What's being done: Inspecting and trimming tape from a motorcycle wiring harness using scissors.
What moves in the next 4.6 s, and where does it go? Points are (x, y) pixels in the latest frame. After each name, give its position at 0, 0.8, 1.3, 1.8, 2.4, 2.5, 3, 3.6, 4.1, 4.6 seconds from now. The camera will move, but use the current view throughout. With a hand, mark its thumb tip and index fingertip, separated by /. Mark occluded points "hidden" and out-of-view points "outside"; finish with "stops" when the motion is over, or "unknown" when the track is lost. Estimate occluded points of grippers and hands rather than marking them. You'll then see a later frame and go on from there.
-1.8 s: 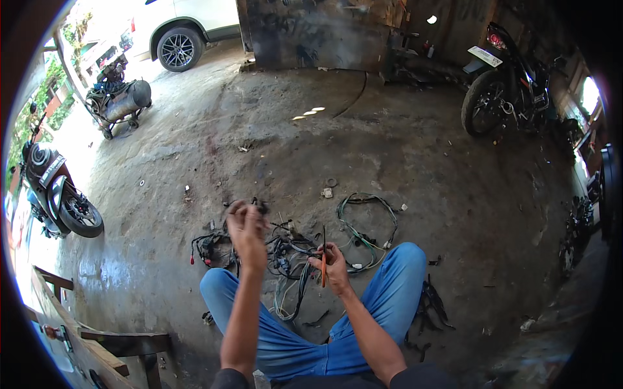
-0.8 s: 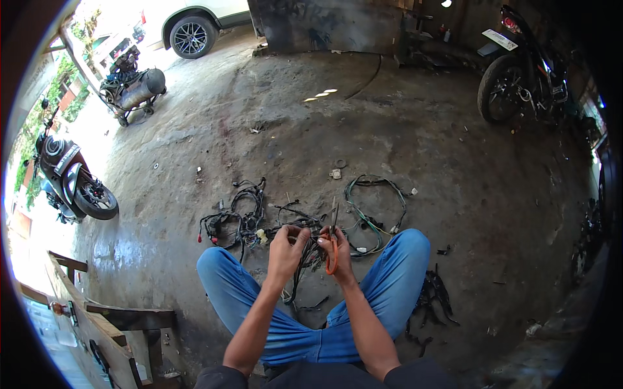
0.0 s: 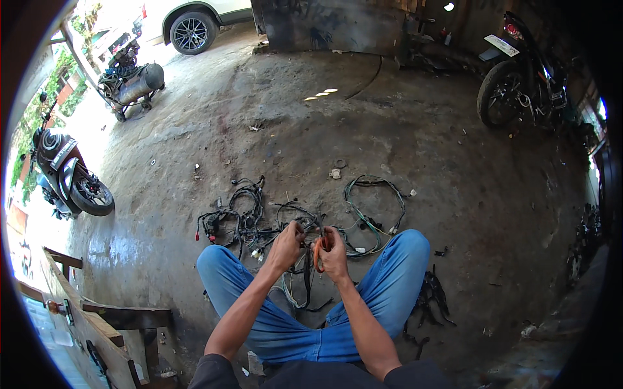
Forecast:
orange-handled scissors: (320, 247) (327, 246) (367, 225) (459, 285) (461, 282) (474, 270) (322, 256) (333, 235) (338, 241) (345, 278)
motorcycle wiring harness: (303, 236) (299, 238) (291, 233) (275, 221) (284, 207) (289, 203) (307, 219) (304, 220) (309, 218) (304, 221)
left hand: (299, 236)/(298, 232) (292, 236)/(305, 240) (288, 224)/(302, 228) (265, 204)/(273, 208) (286, 205)/(300, 197) (292, 205)/(307, 195) (311, 231)/(321, 231) (300, 227)/(318, 227) (297, 226)/(324, 224) (305, 240)/(315, 223)
right hand: (312, 244)/(319, 231) (317, 241)/(324, 231) (363, 209)/(366, 197) (460, 271)/(465, 270) (467, 270)/(463, 267) (481, 264)/(474, 252) (311, 248)/(324, 235) (313, 232)/(324, 226) (320, 235)/(329, 231) (343, 274)/(329, 273)

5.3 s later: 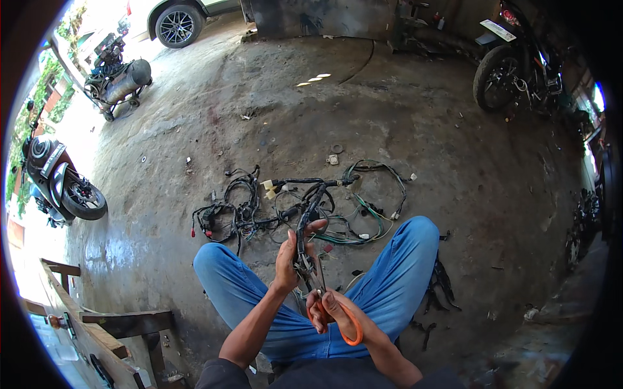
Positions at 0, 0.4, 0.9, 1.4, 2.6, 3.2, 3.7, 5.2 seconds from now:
orange-handled scissors: (329, 303) (316, 299) (322, 290) (322, 291) (334, 256) (335, 305) (329, 305) (335, 293)
motorcycle wiring harness: (303, 222) (297, 212) (295, 211) (295, 226) (300, 214) (289, 211) (294, 208) (316, 207)
left hand: (288, 231)/(315, 224) (277, 231)/(314, 219) (275, 225)/(305, 224) (285, 224)/(299, 233) (281, 225)/(302, 224) (269, 225)/(293, 216) (272, 225)/(301, 216) (298, 225)/(324, 215)
right hand: (326, 293)/(310, 306) (308, 296)/(300, 300) (301, 301)/(319, 274) (308, 289)/(320, 272) (318, 244)/(331, 240) (348, 294)/(320, 317) (344, 280)/(314, 314) (347, 275)/(319, 300)

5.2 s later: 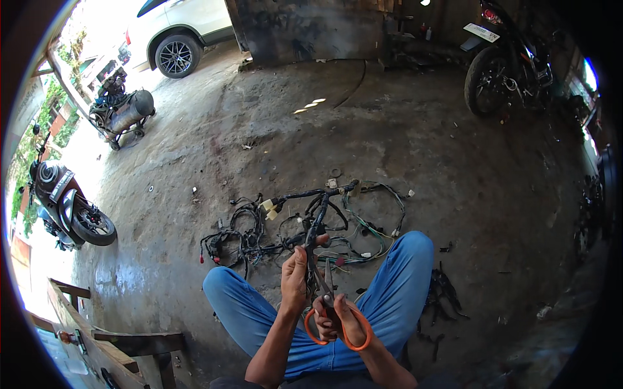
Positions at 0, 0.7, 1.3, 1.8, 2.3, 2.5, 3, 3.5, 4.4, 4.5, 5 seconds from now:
orange-handled scissors: (333, 309) (334, 310) (339, 305) (341, 302) (345, 297) (346, 297) (344, 296) (348, 302) stops
motorcycle wiring harness: (311, 231) (313, 227) (316, 229) (320, 230) (327, 234) (322, 231) (324, 233) (312, 230) (308, 228) stops
left hand: (296, 248)/(320, 238) (304, 250)/(320, 236) (310, 246)/(329, 232) (312, 252)/(332, 234) (318, 253)/(335, 239) (310, 251)/(331, 239) (314, 234)/(339, 228) (309, 233)/(319, 226) (308, 247)/(314, 235) (313, 245)/(318, 236) (316, 244)/(322, 239)
right hand: (342, 292)/(318, 317) (345, 292)/(321, 316) (352, 280)/(326, 305) (352, 279)/(330, 306) (342, 290)/(337, 303) (346, 285)/(338, 301) (333, 290)/(336, 300) (334, 300)/(341, 298) (366, 284)/(334, 312) (361, 287)/(336, 311) (353, 288)/(337, 306)

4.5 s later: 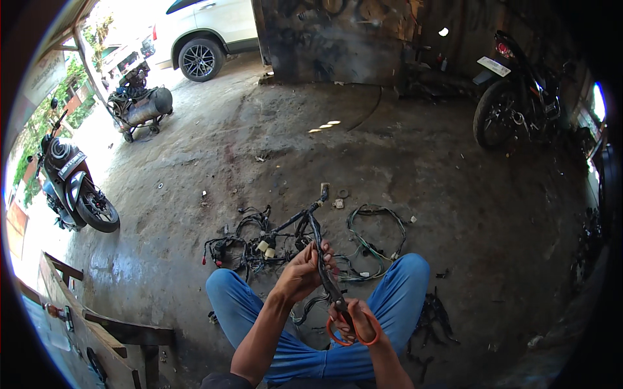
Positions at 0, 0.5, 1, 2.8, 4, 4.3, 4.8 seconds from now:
motorcycle wiring harness: (315, 238) (313, 240) (318, 243) (300, 252) (306, 240) (302, 241) (307, 245)
left hand: (319, 256)/(323, 248) (321, 255)/(326, 251) (333, 268)/(341, 262) (300, 263)/(315, 251) (314, 248)/(305, 237) (305, 244)/(299, 234) (307, 245)/(302, 228)
right hand: (359, 298)/(333, 320) (351, 299)/(335, 315) (360, 293)/(339, 316) (420, 275)/(422, 275) (325, 263)/(336, 257) (316, 262)/(324, 256) (315, 269)/(324, 262)

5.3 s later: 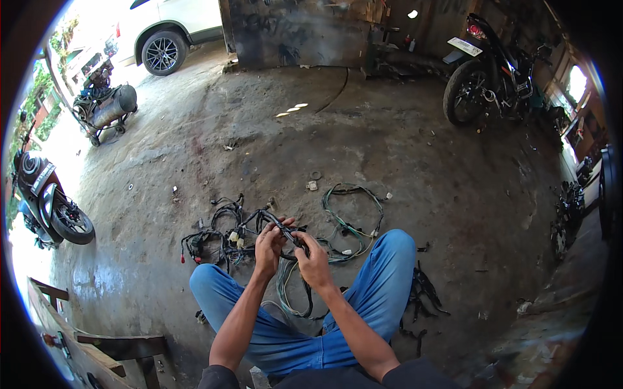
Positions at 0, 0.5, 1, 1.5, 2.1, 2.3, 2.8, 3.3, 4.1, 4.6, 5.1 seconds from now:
motorcycle wiring harness: (288, 234) (295, 235) (295, 236) (298, 239) (304, 239) (304, 239) (288, 246) (281, 249) (289, 241) (289, 239) (282, 237)
left hand: (277, 231)/(282, 220) (291, 237)/(294, 226) (293, 241)/(295, 228) (305, 251)/(300, 230) (303, 246)/(309, 238) (306, 248)/(306, 243) (287, 234)/(290, 238) (272, 231)/(286, 237) (288, 237)/(299, 242) (290, 234)/(297, 234) (279, 228)/(288, 238)
right hand: (296, 248)/(295, 235) (302, 236)/(304, 231) (306, 238)/(305, 234) (308, 235)/(310, 237) (311, 237)/(311, 240) (310, 240)/(311, 245) (297, 259)/(296, 244) (290, 264)/(292, 252) (298, 240)/(299, 245) (309, 241)/(310, 235) (295, 246)/(288, 239)

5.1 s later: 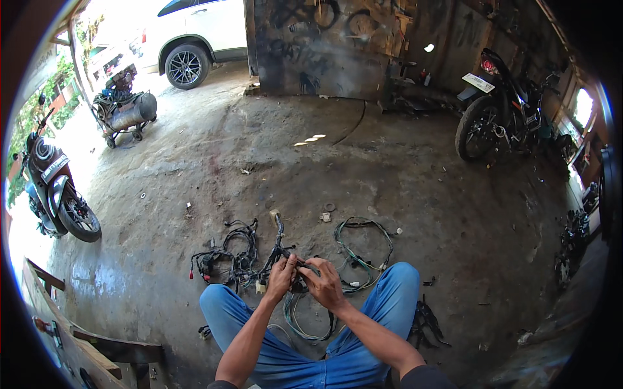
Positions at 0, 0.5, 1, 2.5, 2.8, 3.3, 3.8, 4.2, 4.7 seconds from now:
motorcycle wiring harness: (296, 265) (308, 269) (304, 272) (301, 273) (303, 276) (307, 279) (303, 265) (307, 264) (322, 265)
scrap of black tape: hidden hidden hidden (435, 230) (443, 306) hidden hidden hidden hidden
left hand: (294, 256)/(301, 265) (310, 270)/(313, 275) (304, 265)/(308, 271) (294, 262)/(310, 264) (289, 260)/(301, 265) (310, 282)/(307, 266) (297, 261)/(301, 245) (313, 276)/(310, 245) (327, 282)/(322, 247)
right hand: (308, 274)/(303, 267) (316, 264)/(314, 267) (321, 270)/(324, 261) (447, 247)/(443, 240) (441, 314)/(448, 310) (389, 341)/(396, 334) (399, 311)/(404, 305) (420, 293)/(425, 292) (463, 283)/(445, 275)

